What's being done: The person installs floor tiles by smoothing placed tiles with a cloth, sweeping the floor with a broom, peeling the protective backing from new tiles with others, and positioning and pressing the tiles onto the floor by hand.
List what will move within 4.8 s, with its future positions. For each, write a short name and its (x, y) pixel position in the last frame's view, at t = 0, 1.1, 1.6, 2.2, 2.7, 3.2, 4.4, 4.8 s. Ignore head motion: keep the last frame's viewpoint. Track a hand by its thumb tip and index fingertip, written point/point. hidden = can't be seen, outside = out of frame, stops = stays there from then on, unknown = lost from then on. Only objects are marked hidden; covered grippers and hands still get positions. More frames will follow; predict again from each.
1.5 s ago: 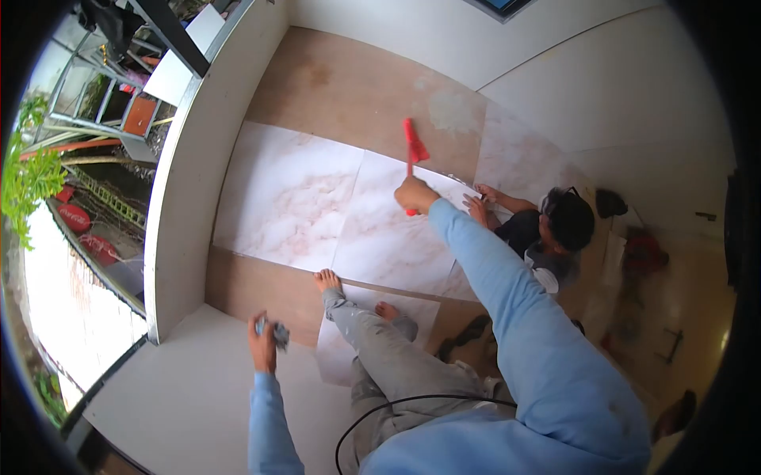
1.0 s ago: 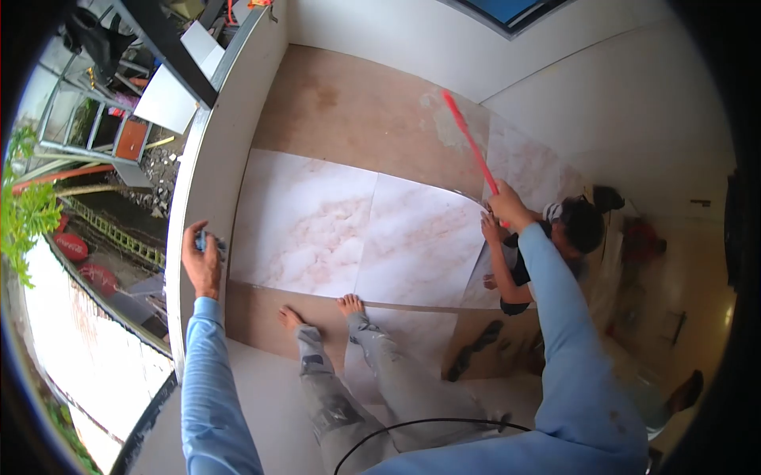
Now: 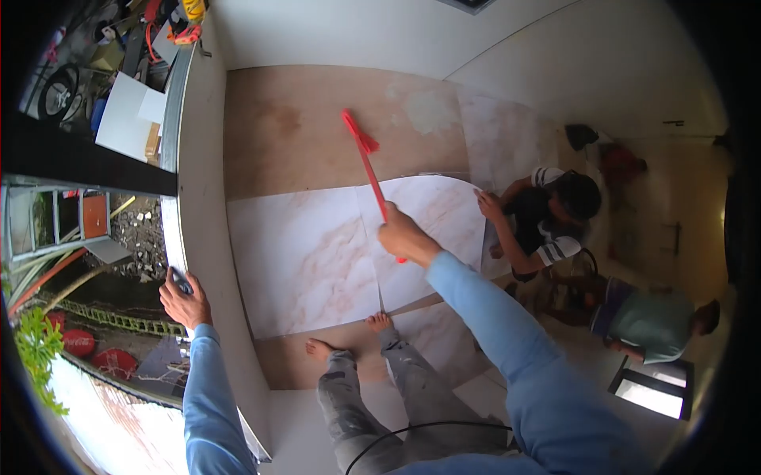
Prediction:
red broom: (371, 176) (424, 135) (332, 155) (453, 114) (333, 109) (284, 108) (469, 145) (383, 155)
right hand: (385, 231)/(388, 211) (424, 188)/(433, 174) (307, 222)/(329, 201) (443, 124)/(441, 130) (310, 159)/(337, 139) (278, 162)/(293, 140) (490, 132)/(495, 132) (393, 128)/(395, 122)

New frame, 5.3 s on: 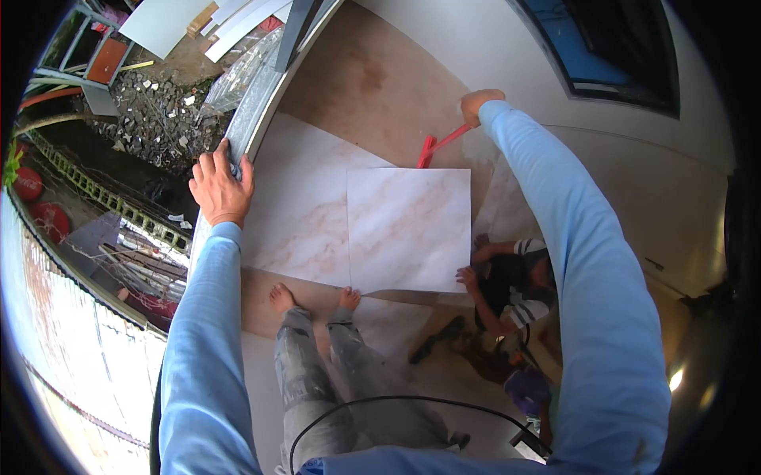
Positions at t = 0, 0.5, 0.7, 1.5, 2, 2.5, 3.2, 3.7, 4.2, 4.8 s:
red broom: (447, 139) (413, 105) (400, 88) (371, 77) (448, 99) (376, 69) (464, 115) (388, 32) (380, 18) (342, 96)
right hand: (479, 120)/(477, 119) (467, 81)/(462, 83) (465, 68)/(457, 72) (406, 44)/(414, 45) (524, 89)/(522, 88) (409, 48)/(405, 44) (498, 110)/(497, 106) (444, 12)/(444, 11) (413, 50)/(411, 50) (411, 161)/(399, 149)

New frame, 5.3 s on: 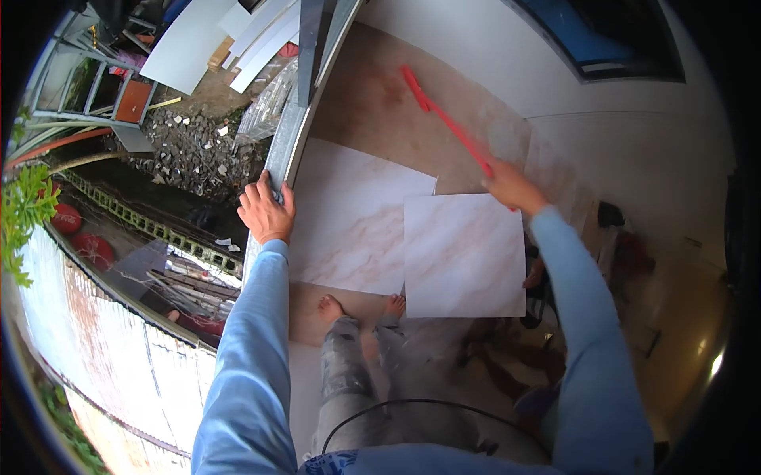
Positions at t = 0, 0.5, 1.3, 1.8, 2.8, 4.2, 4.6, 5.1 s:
red broom: (454, 128) (353, 188) (393, 269) (414, 345) (295, 378) (310, 370) stops
crumpled grey cloth: (276, 194) (276, 193) (275, 190) (257, 204) hidden hidden (337, 395) (588, 169)
left hand: (284, 186)/(265, 172) (285, 184)/(266, 172) (287, 184)/(268, 172) (273, 201)/(251, 187) (303, 423)/(296, 413) (267, 422)/(267, 418) (332, 368)/(341, 376) (580, 146)/(571, 157)
right hand: (492, 181)/(490, 171) (382, 256)/(385, 228) (439, 388)/(445, 374) (444, 447)/(446, 435) (401, 455)/(386, 444) (452, 419)/(441, 422) (496, 396)/(491, 389) (612, 185)/(593, 181)

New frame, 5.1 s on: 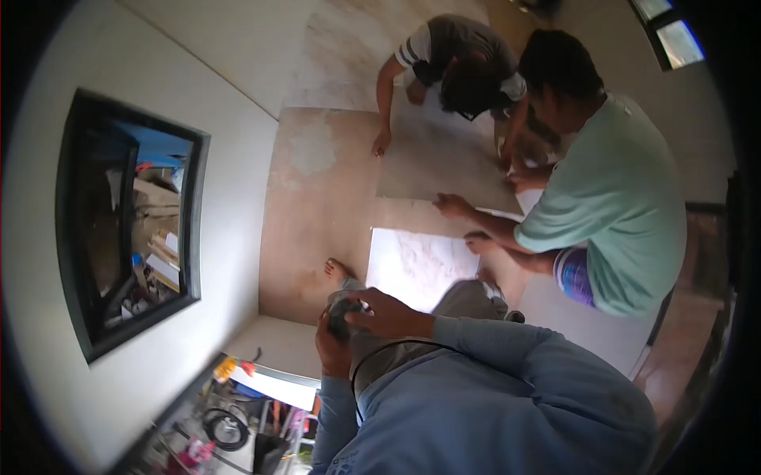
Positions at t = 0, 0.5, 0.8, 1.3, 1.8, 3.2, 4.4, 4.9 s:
crumpled grey cloth: (342, 316) (390, 232) (347, 160) (315, 105) (334, 99) hidden hidden hidden
left hand: (324, 317)/(335, 306) (328, 198)/(334, 206) (345, 155)/(349, 161) (320, 101)/(321, 98) (332, 104)/(338, 96) (389, 115)/(390, 111) stops
right hand: (349, 318)/(349, 298) (389, 233)/(394, 228) (342, 161)/(360, 156) (354, 163)/(345, 169) (352, 156)/(343, 159) (390, 127)/(386, 127) stops

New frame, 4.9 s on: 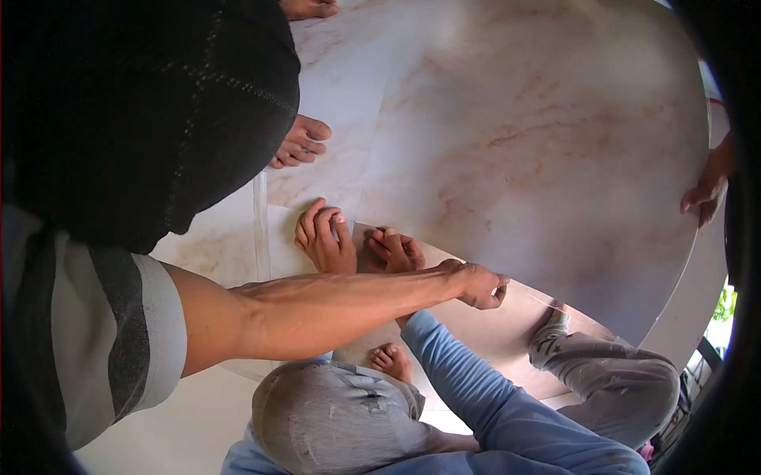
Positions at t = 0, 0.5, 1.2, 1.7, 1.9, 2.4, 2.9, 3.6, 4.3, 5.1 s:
marble-patterned floor tile: (535, 142) (539, 141) (551, 141) (541, 143) (541, 143) (534, 141) (549, 144) (537, 136) (529, 129) (523, 139)
left hand: (344, 217)/(338, 212) (358, 219)/(343, 196) (366, 216)/(352, 189) unknown
right hand: (393, 229)/(389, 235) (393, 231)/(386, 235) (388, 235)/(383, 240) (379, 301)/(380, 291) (377, 300)/(378, 285) (362, 270)/(374, 226) (365, 272)/(372, 231) (378, 269)/(373, 233) stops

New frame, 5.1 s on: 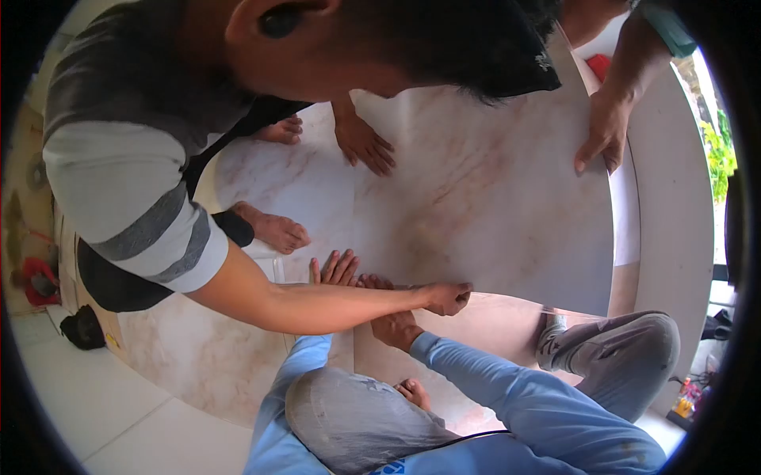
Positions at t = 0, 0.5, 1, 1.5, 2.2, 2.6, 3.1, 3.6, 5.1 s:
marble-patterned floor tile: (476, 184) (475, 163) stops
right hand: (371, 312)/(362, 285) (383, 264)/(388, 261) (374, 146)/(362, 123) (367, 127)/(358, 110) (369, 119)/(360, 99) (372, 115)/(368, 101) (363, 111)/(354, 92) (366, 105)/(356, 89) (347, 179)/(352, 151)

